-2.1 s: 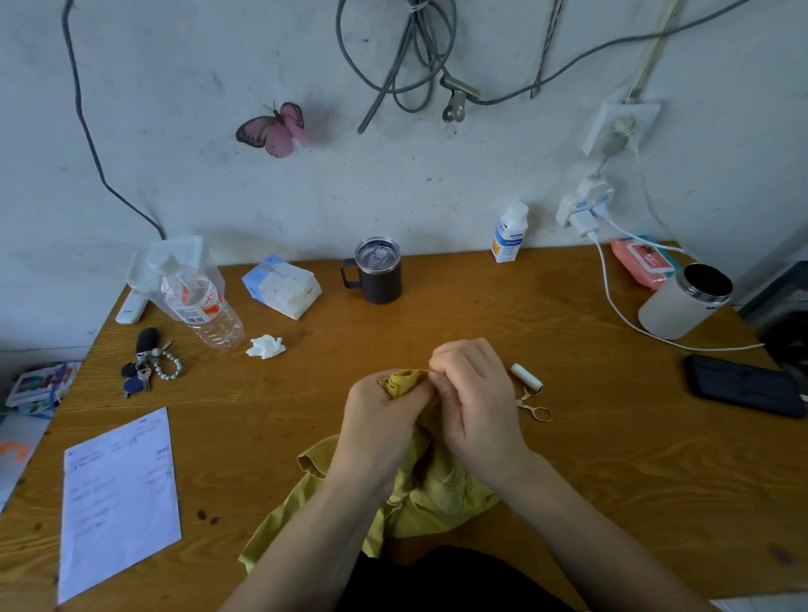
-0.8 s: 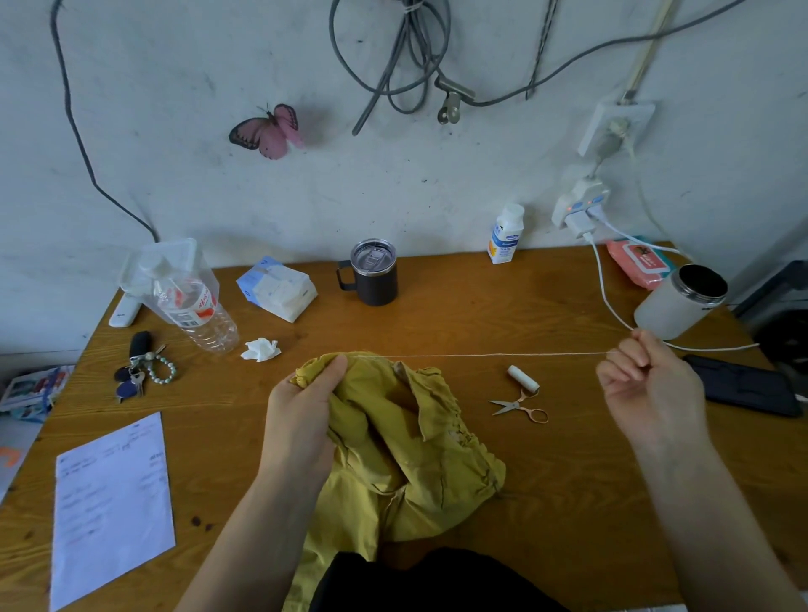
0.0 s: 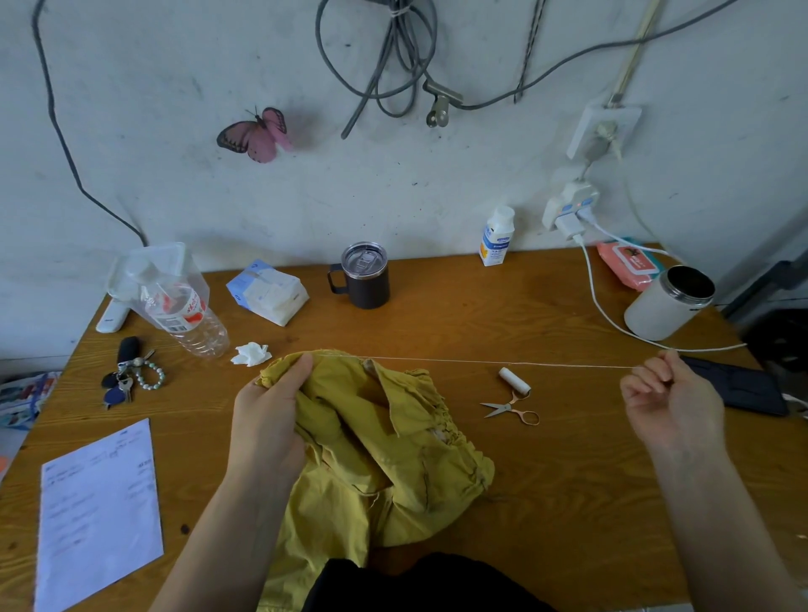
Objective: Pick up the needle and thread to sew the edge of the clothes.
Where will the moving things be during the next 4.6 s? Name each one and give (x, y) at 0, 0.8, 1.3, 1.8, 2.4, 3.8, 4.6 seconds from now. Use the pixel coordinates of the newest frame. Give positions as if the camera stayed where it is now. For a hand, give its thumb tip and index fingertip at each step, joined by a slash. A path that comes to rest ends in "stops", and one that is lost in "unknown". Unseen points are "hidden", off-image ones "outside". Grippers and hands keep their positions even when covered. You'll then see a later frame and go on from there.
mustard yellow garment: (360, 461) (365, 462) (376, 467) (377, 466) (391, 472) (397, 470) (400, 476)
sewing needle with pale thread: (664, 352) (591, 340) (397, 373) (400, 372) (406, 375) (416, 391) (408, 383)
left hand: (314, 356)/(325, 363) (328, 358)/(350, 368) (369, 362)/(386, 363) (378, 364)/(397, 369) (386, 369)/(395, 377) (417, 398)/(435, 403) (415, 389)/(431, 403)
right hand: (670, 353)/(664, 351) (596, 337)/(585, 334) (402, 373)/(393, 380) (404, 372)/(395, 377) (407, 377)/(396, 382) (414, 386)/(422, 389) (414, 364)/(416, 374)

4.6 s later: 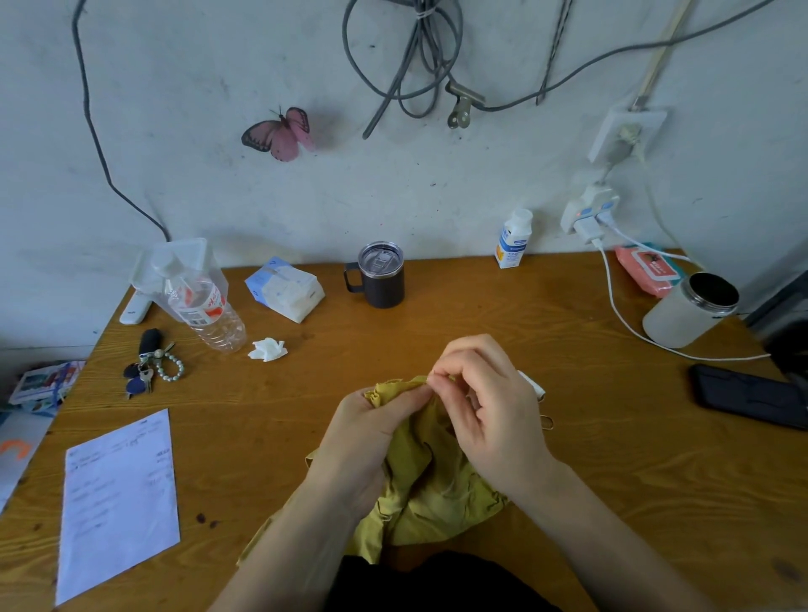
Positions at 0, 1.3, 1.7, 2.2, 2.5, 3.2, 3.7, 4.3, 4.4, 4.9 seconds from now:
mustard yellow garment: (419, 473) (367, 460) (360, 461) (372, 463) (385, 465) (404, 468) (404, 470) (420, 478) (424, 481) (414, 472)
sewing needle with pale thread: (428, 381) (630, 337) (692, 352) (659, 345) (542, 328) (426, 378) (425, 385) (431, 386) (432, 388) (447, 395)
left hand: (435, 388)/(451, 402) (321, 360)/(331, 368) (305, 355)/(318, 362) (330, 356)/(348, 359) (376, 362)/(389, 359) (411, 375)/(422, 370) (413, 379)/(423, 376) (422, 389)/(433, 390) (427, 392)/(438, 394) (433, 391)/(445, 400)
right hand: (435, 362)/(436, 373) (630, 340)/(626, 340) (691, 354)/(688, 350) (658, 345)/(654, 343) (536, 344)/(528, 353) (431, 378)/(419, 380) (426, 386)/(405, 386) (431, 388)/(429, 392) (430, 389)/(427, 391) (447, 396)/(448, 412)

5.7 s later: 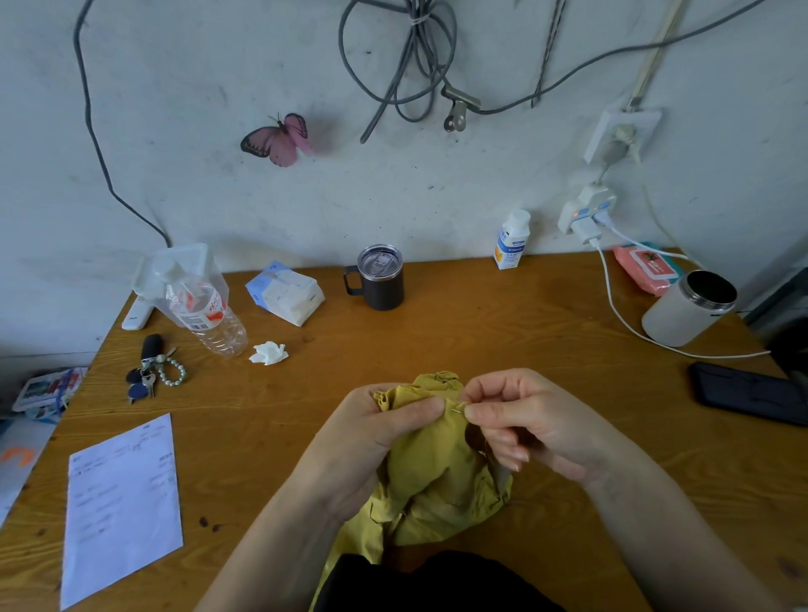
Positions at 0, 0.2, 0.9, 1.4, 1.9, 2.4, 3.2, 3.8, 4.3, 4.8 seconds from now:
mustard yellow garment: (419, 473) (422, 472) (421, 474) (416, 476) (416, 485) (401, 471) (375, 461) (368, 460) (384, 465) (400, 468)
sewing needle with pale thread: (460, 405) (458, 405) (444, 400) (426, 393) (424, 395) (498, 320) (652, 339) (698, 350) (553, 327) (419, 376)
left hand: (450, 404)/(461, 407) (454, 408)/(467, 411) (438, 406)/(455, 419) (435, 398)/(451, 408) (433, 398)/(437, 428) (382, 381)/(403, 399) (330, 359)/(349, 369) (320, 357)/(337, 367) (369, 364)/(386, 368) (402, 375)/(418, 374)
right hand: (459, 415)/(460, 421) (456, 412)/(459, 423) (446, 402)/(447, 403) (425, 391)/(425, 384) (433, 380)/(424, 393) (493, 327)/(485, 341) (656, 339)/(652, 339) (703, 350)/(701, 352) (551, 340)/(537, 346) (428, 375)/(413, 377)

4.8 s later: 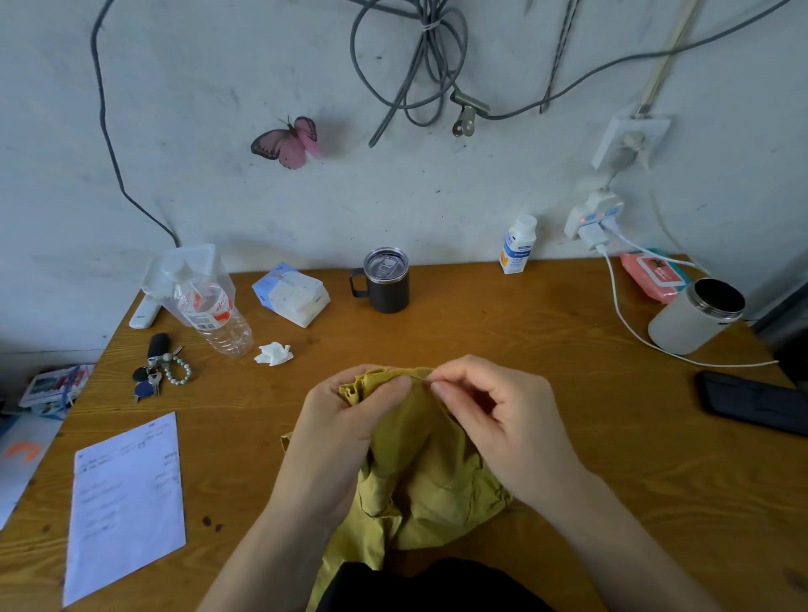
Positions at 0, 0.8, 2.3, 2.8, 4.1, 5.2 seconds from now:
mustard yellow garment: (407, 472) (407, 471) (408, 472) (419, 475) (417, 490) (374, 468)
sewing needle with pale thread: (427, 380) (432, 388) (438, 399) (444, 407) (434, 396) (686, 364)
left hand: (410, 378)/(426, 378) (414, 384)/(427, 388) (424, 397)/(433, 403) (440, 413)/(456, 415) (435, 401)/(424, 438) (336, 360)/(353, 364)
right hand: (435, 379)/(420, 381) (435, 392)/(415, 395) (438, 401)/(433, 412) (447, 412)/(451, 423) (435, 383)/(428, 392) (689, 368)/(688, 369)

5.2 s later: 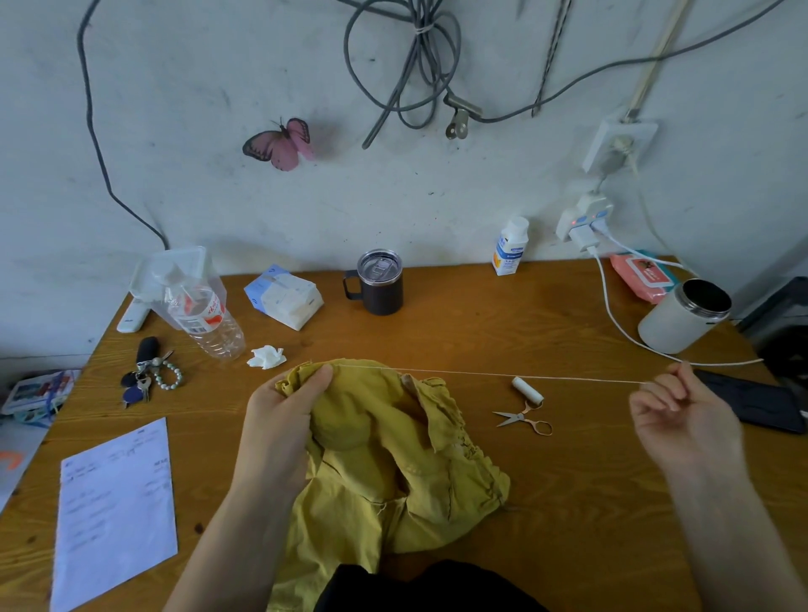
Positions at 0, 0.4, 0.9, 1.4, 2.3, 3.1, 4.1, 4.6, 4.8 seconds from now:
mustard yellow garment: (372, 472) (371, 471) (383, 472) (393, 475) (398, 477) (414, 484) (416, 478) stops
sewing needle with pale thread: (678, 363) (686, 368) (560, 339) (416, 383) (423, 388) (428, 393) (444, 403) (438, 405) (438, 404)
left hand: (332, 363)/(350, 367) (331, 360)/(346, 368) (363, 365)/(378, 371) (397, 380)/(410, 377) (406, 386)/(421, 386) (420, 397)/(431, 402) (436, 405)/(451, 406) (440, 416)/(459, 422) (438, 415)/(452, 419)
right hand: (681, 368)/(680, 369) (687, 374)/(684, 374) (555, 357)/(540, 368) (419, 387)/(410, 384) (425, 391)/(404, 375) (430, 396)/(415, 395) (446, 414)/(436, 420) (443, 410)/(435, 408) (444, 406)/(435, 402)

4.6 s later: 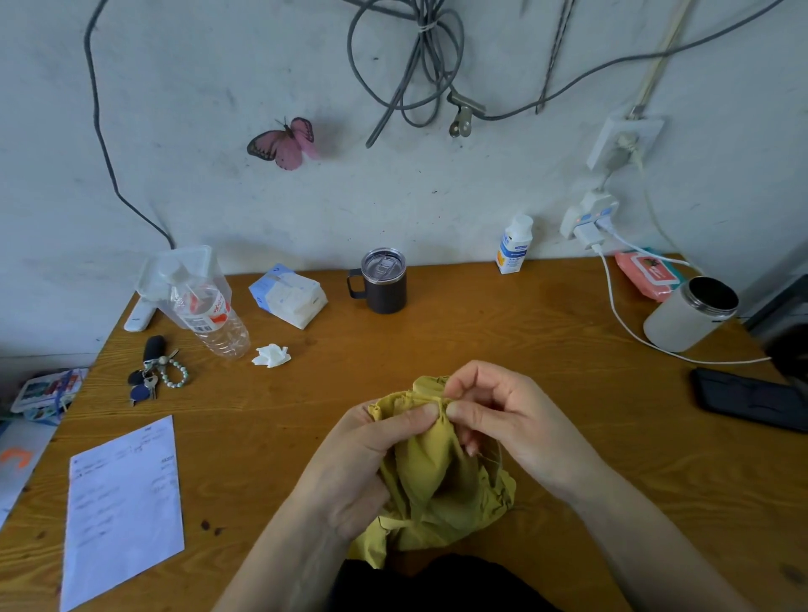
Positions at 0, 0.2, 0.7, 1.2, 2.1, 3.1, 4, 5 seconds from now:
mustard yellow garment: (427, 477) (426, 477) (420, 479) (418, 492) (420, 493) (373, 466) (377, 466) (399, 469)
sewing needle with pale thread: (442, 403) (441, 401) (425, 402) (428, 405) (450, 353) (638, 347) (625, 346) (417, 383)
left hand: (444, 413)/(463, 419) (442, 412)/(456, 416) (444, 412)/(456, 417) (437, 410)/(435, 433) (427, 406)/(433, 432) (317, 364)/(329, 367) (334, 364)/(351, 368) (400, 378)/(413, 378)
right hand: (447, 407)/(439, 405) (448, 403)/(439, 399) (420, 396)/(424, 400) (435, 388)/(426, 400) (433, 362)/(419, 380) (640, 348)/(632, 348) (623, 345)/(612, 346) (422, 386)/(406, 378)

